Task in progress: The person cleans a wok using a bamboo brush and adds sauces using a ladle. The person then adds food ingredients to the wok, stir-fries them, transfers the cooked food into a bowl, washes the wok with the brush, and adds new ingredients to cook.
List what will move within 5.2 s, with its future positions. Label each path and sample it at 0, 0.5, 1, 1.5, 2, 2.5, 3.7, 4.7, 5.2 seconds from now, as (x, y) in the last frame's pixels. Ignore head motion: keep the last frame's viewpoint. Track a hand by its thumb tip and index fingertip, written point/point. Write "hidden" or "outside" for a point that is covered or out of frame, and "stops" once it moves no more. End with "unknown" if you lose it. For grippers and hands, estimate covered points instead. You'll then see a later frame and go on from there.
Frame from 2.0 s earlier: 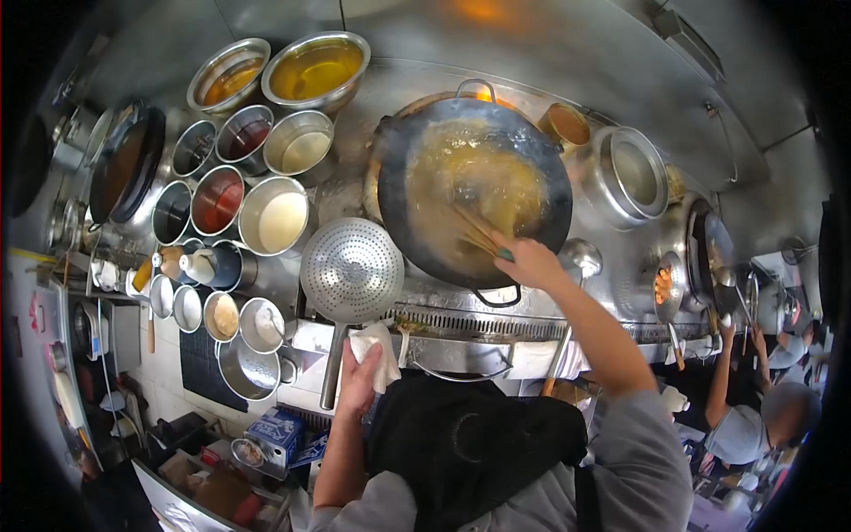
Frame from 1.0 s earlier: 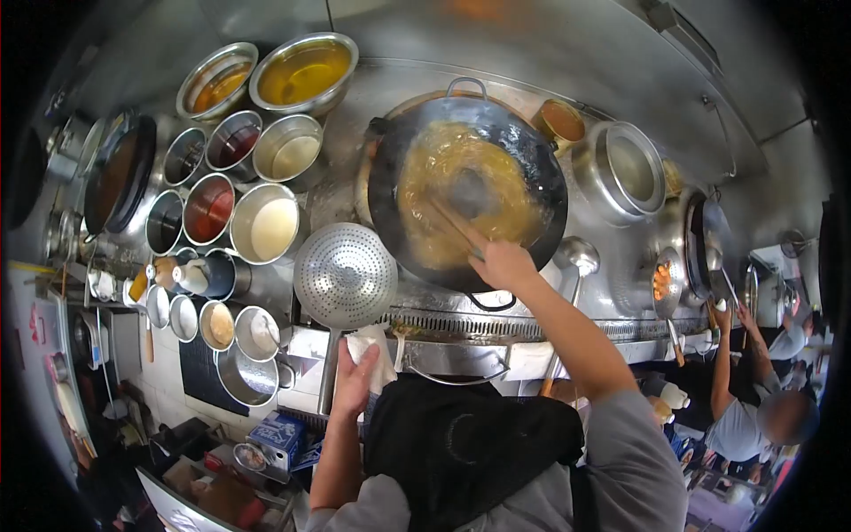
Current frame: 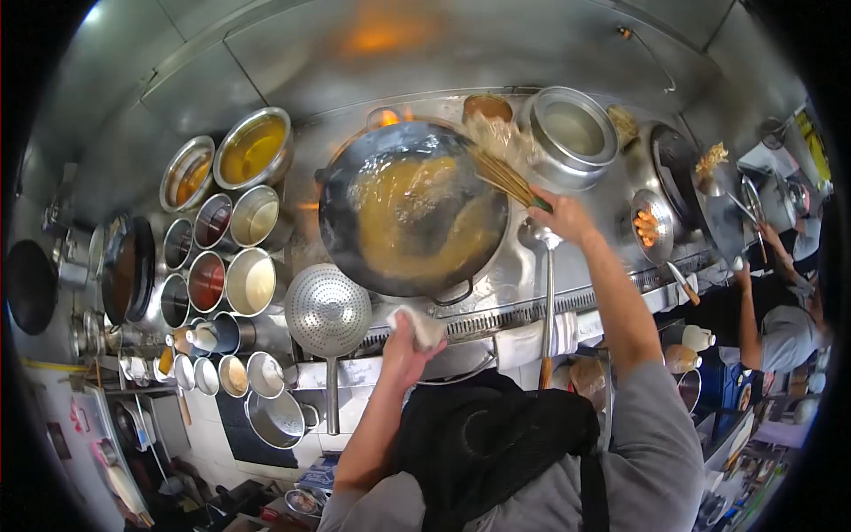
large black wok: (414, 209) (415, 212) (403, 208) (461, 174) (443, 176) (416, 209) (406, 205) stops
bamboo wok brush: (508, 181) (543, 320) (477, 251) (525, 210) (524, 244) (665, 217) (457, 38) (397, 207) (550, 206)
white cloth: (420, 326) (430, 305) (443, 315) (461, 312) (429, 297) (410, 305) (430, 282) (428, 298) (356, 356)
left hand: (398, 310)/(418, 309) (440, 293)/(439, 291) (450, 303)/(437, 301) (472, 309)/(449, 297) (442, 295)/(421, 276) (416, 293)/(413, 291) (431, 286)/(412, 292) (417, 286)/(414, 298) (368, 360)/(346, 360)
right hand: (533, 222)/(534, 195) (556, 356)/(568, 323) (505, 261)/(490, 246) (555, 223)/(524, 203) (532, 274)/(532, 237) (641, 270)/(676, 241) (483, 79)/(493, 46) (413, 213)/(418, 191) (530, 228)/(543, 211)

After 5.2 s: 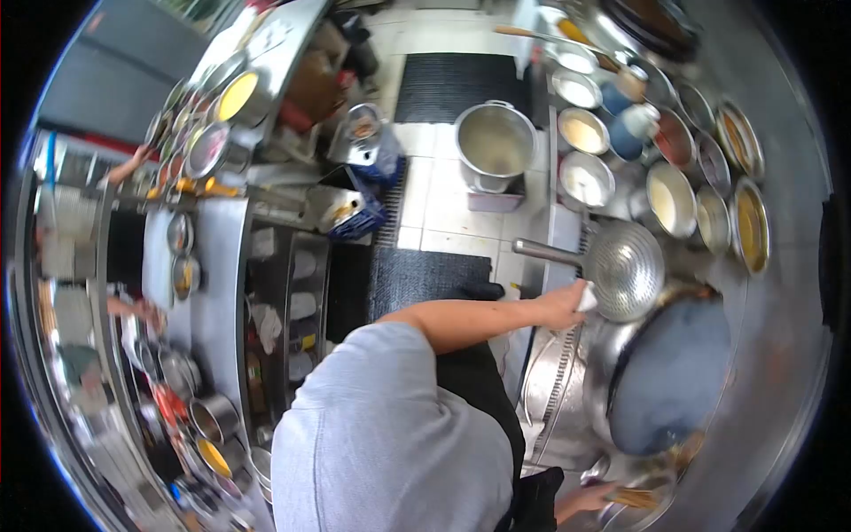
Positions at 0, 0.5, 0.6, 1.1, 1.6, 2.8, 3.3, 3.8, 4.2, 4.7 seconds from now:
bamboo wok brush: (628, 497) (547, 447) stops
white cloth: (585, 298) (578, 303) (576, 302) (567, 306) stops
long steel ladle with wooden grip: (574, 473) (574, 473) (571, 483) (761, 421) (760, 251) (599, 447) (583, 447) (563, 446) (544, 445) (615, 439)
small steel bowl: (181, 234) (181, 234) (181, 234) (181, 234) (181, 234) (181, 234) (181, 234) (181, 234) (188, 230) (209, 227)
chopped red and orange ingredients: hidden hidden hidden hidden hidden (177, 241) (177, 241) (177, 241) (185, 236) (206, 231)
left hand: (583, 314)/(581, 283) (570, 312)/(574, 285) (566, 308)/(565, 274) (524, 312)/(527, 295) (532, 278)/(538, 265) (355, 266)/(357, 255) unknown
right hand: (615, 474)/(615, 482) (563, 463)/(571, 467) (558, 471)/(567, 475) (701, 434)/(716, 430) (741, 265)/(740, 262) (597, 427)/(605, 423) unknown

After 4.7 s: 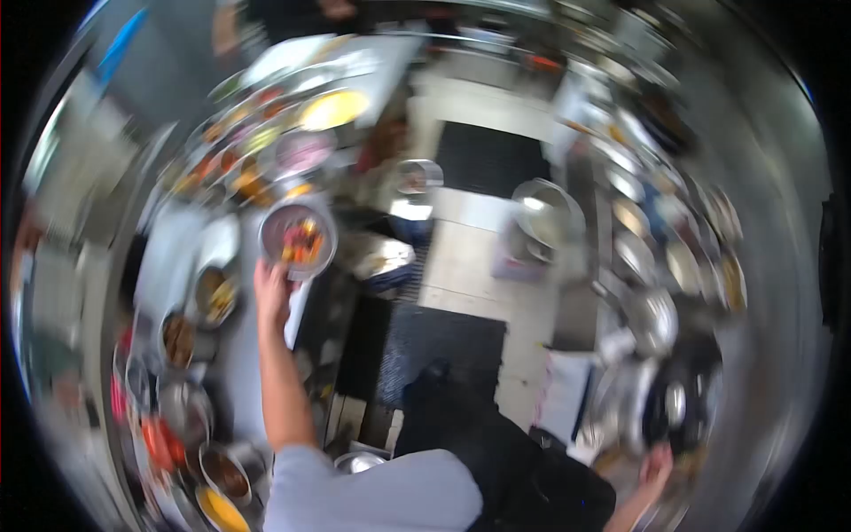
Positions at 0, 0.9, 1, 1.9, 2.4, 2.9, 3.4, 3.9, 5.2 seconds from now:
long steel ladle with wooden grip: (669, 434) (670, 454) (664, 458) (680, 457) (675, 431) (678, 429) (662, 464) (675, 448) (676, 422)
small steel bowl: (298, 238) (693, 391) (687, 397) (710, 384) (660, 317) (650, 323) stops
chopped red and orange ingredients: (302, 241) hidden hidden (675, 397) (675, 397) (675, 393) (684, 389) (678, 397) (674, 390)
left hand: (285, 260)/(284, 254) (687, 382)/(690, 379) (685, 387)/(692, 383) (708, 366)/(715, 362) (654, 311)/(652, 302) (657, 323)/(666, 311) (641, 424)/(666, 417) (641, 418)/(663, 418) (645, 417)/(665, 414)
right hand: (665, 447)/(661, 438) (634, 478)/(654, 473) (623, 490)/(646, 482) (642, 497)/(664, 485) (660, 445)/(658, 443) (656, 444)/(667, 445) (635, 502)/(652, 491) (653, 461)/(663, 463) (648, 451)/(664, 446)

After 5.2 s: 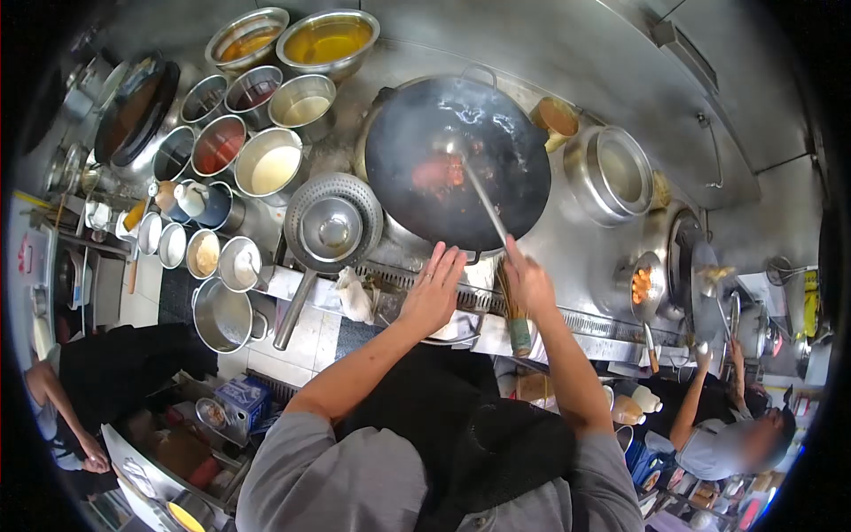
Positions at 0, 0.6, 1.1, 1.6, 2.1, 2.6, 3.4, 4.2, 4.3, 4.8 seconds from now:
long steel ladle with wooden grip: (485, 206) (513, 246) (529, 227) (501, 203) (483, 223) (472, 230) (552, 271) (495, 230) (499, 225) (485, 220)
right hand: (511, 265)/(513, 235) (549, 301)/(544, 273) (559, 280)/(558, 254) (510, 245)/(515, 221) (500, 265)/(501, 242) (494, 274)/(495, 249) (593, 321)/(587, 292) (506, 271)/(509, 250) (509, 271)/(511, 249) (497, 257)/(499, 237)

